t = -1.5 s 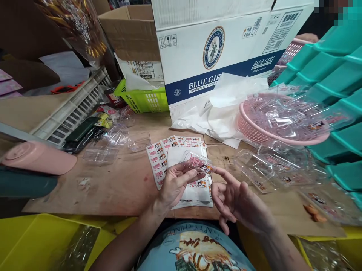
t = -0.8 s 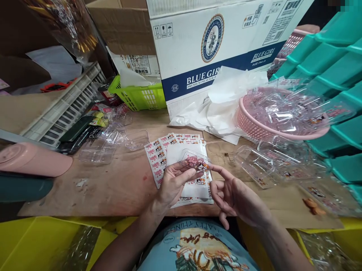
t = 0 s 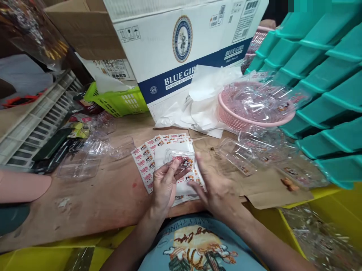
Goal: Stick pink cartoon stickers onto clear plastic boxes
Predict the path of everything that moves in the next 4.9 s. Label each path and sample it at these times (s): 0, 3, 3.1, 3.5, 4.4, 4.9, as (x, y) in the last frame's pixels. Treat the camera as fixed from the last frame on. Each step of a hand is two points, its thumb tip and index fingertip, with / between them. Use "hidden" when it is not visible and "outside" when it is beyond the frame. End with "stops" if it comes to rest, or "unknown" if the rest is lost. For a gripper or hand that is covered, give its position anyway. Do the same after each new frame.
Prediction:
white sticker backing sheet: (173, 162) (181, 156) (184, 171) (178, 176) (170, 160) (175, 164)
pink cartoon sticker: hidden hidden hidden (182, 158) (187, 149) (187, 147)
right hand: (189, 184)/(194, 155) (190, 149)/(193, 152) (192, 149)/(193, 154) (185, 159)/(185, 157) (192, 150)/(191, 154) (193, 151)/(193, 155)

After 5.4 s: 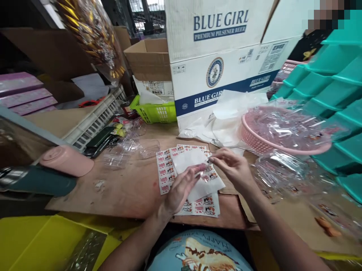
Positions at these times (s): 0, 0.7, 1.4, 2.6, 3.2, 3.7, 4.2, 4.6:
clear plastic box: (149, 149) (179, 170) (190, 168) (193, 170) (194, 170) (200, 173) (201, 172) (200, 175)
pink cartoon sticker: (204, 164) (194, 135) (211, 148) (197, 169) (198, 171) (201, 172) (204, 173) (206, 175)
left hand: (191, 169)/(200, 164) (176, 155)/(183, 165) (182, 161)/(191, 160) (182, 162)/(189, 161) (190, 166)/(191, 165) (191, 165)/(197, 164) (192, 163)/(198, 164) (191, 164)/(201, 165)
right hand: (214, 158)/(212, 156) (191, 183)/(204, 143) (221, 191)/(219, 154) (221, 195)/(205, 174) (212, 197)/(204, 173) (212, 184)/(206, 175) (209, 196)/(207, 189) (218, 173)/(216, 181)

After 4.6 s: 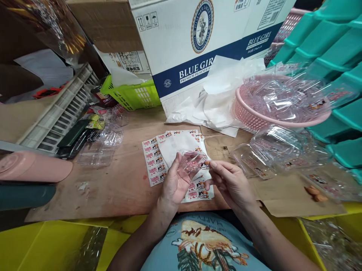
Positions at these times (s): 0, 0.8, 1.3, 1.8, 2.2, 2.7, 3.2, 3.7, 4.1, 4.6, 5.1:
white sticker backing sheet: (182, 153) (182, 153) (182, 153) (182, 153) (182, 153) (182, 153) (182, 153) (182, 153) (184, 161) (192, 157) (192, 195)
clear plastic box: (192, 163) (194, 163) (193, 163) (194, 163) (193, 162) (194, 162) (196, 161) (264, 147) (268, 130) outside outside
left hand: (181, 153)/(192, 153) (181, 153)/(191, 153) (181, 153)/(190, 153) (180, 154)/(188, 153) (189, 159)/(190, 157) (189, 159)/(190, 158) (190, 160)/(190, 157) (192, 155)/(186, 141) (171, 148)/(165, 134) (180, 142)/(172, 141) (187, 154)/(186, 140)
right hand: (212, 162)/(210, 170) (210, 161)/(207, 169) (209, 161)/(208, 170) (208, 162)/(204, 167) (207, 165)/(201, 166) (205, 169)/(208, 152) (206, 178)/(203, 158) (250, 151)/(247, 133) (265, 138)/(274, 114) outside (205, 159)/(200, 144)

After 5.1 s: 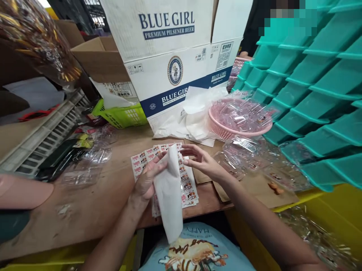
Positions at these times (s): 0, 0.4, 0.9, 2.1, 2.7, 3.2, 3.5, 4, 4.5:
white sticker backing sheet: (169, 192) (165, 189) (177, 168) (167, 164) (171, 160) (166, 164) stops
clear plastic box: (80, 177) (80, 177) (80, 177) (80, 177) (80, 177) (80, 177) (80, 177) (91, 178) (111, 175)
pink cartoon sticker: hidden hidden (185, 169) (183, 165) (201, 150) (177, 156) (196, 144) (176, 141) (161, 147)
pink cartoon sticker: hidden hidden hidden hidden (186, 168) (179, 176) stops
left hand: (168, 162)/(168, 151) (160, 161)/(164, 157) (168, 170)/(168, 156) (176, 168)/(172, 160) (168, 163)/(160, 154) (180, 172)/(179, 154) (168, 172)/(159, 153) (103, 181)/(95, 169) (113, 165)/(109, 172)
right hand: (183, 165)/(179, 153) (178, 164)/(178, 159) (178, 161)/(179, 161) (181, 169)/(178, 168) (208, 146)/(208, 151) (191, 156)/(188, 149) (202, 146)/(203, 146) (179, 168)/(181, 148) (161, 181)/(165, 152)

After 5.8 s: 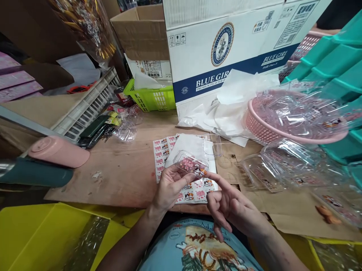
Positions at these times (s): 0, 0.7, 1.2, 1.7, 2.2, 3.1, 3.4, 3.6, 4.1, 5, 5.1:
white sticker backing sheet: (189, 152) (189, 152) (189, 152) (189, 152) (189, 152) (190, 156) (196, 156) (205, 167) (198, 163) (183, 148) (183, 146)
clear plastic box: (191, 165) (191, 163) (191, 164) (194, 161) outside outside stops
pink cartoon sticker: (193, 167) (193, 166) (194, 166) (199, 162) outside hidden hidden hidden hidden hidden hidden
pink cartoon sticker: hidden hidden hidden hidden hidden (194, 167) (202, 166) (213, 168) (208, 175) (224, 153) (230, 152)
left hand: (197, 174)/(196, 166) (197, 174)/(195, 164) (187, 164)/(191, 165) (192, 165)/(192, 165) (216, 167)/(212, 151) (183, 173)/(190, 162) (188, 172)/(198, 165) (197, 183)/(186, 153) (195, 171)/(199, 163) (187, 158)/(178, 148) (180, 150)/(163, 135)
right hand: (231, 202)/(205, 173) (226, 196)/(202, 169) (218, 192)/(201, 168) (198, 194)/(203, 166) outside (268, 153)/(262, 146) (213, 169)/(216, 148) (216, 164)/(230, 140) (213, 168)/(220, 135) (231, 151)/(228, 155) (247, 147)/(243, 151)

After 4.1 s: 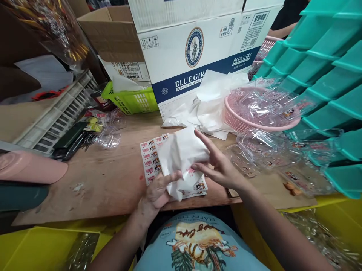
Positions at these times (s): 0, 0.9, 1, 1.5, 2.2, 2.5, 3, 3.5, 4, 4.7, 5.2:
white sticker backing sheet: (182, 160) (168, 148) (168, 146) (162, 147) stops
clear plastic box: (200, 144) (200, 144) (200, 144) (200, 144) (200, 144) (200, 140) (195, 145) (194, 149) stops
pink cartoon sticker: (193, 170) (206, 148) (211, 146) (201, 156) (224, 138) (224, 130) (208, 146) (198, 151) stops
left hand: (179, 168)/(184, 160) (172, 157)/(164, 148) (165, 150)/(147, 137) (187, 156)/(202, 159) (210, 150)/(213, 135) (213, 134)/(206, 137) (200, 151)/(198, 144) (201, 159)/(198, 151) (201, 159)/(200, 150) (201, 159)/(199, 149) (196, 154)/(196, 150)
right hand: (195, 163)/(199, 131) (210, 145)/(208, 149) (223, 140)/(220, 144) (210, 148)/(206, 146) (241, 138)/(241, 140) (243, 147)/(239, 135) (230, 172)/(217, 149) (219, 175)/(208, 153) (217, 173)/(206, 155) (212, 171)/(204, 152) (206, 170)/(201, 154)

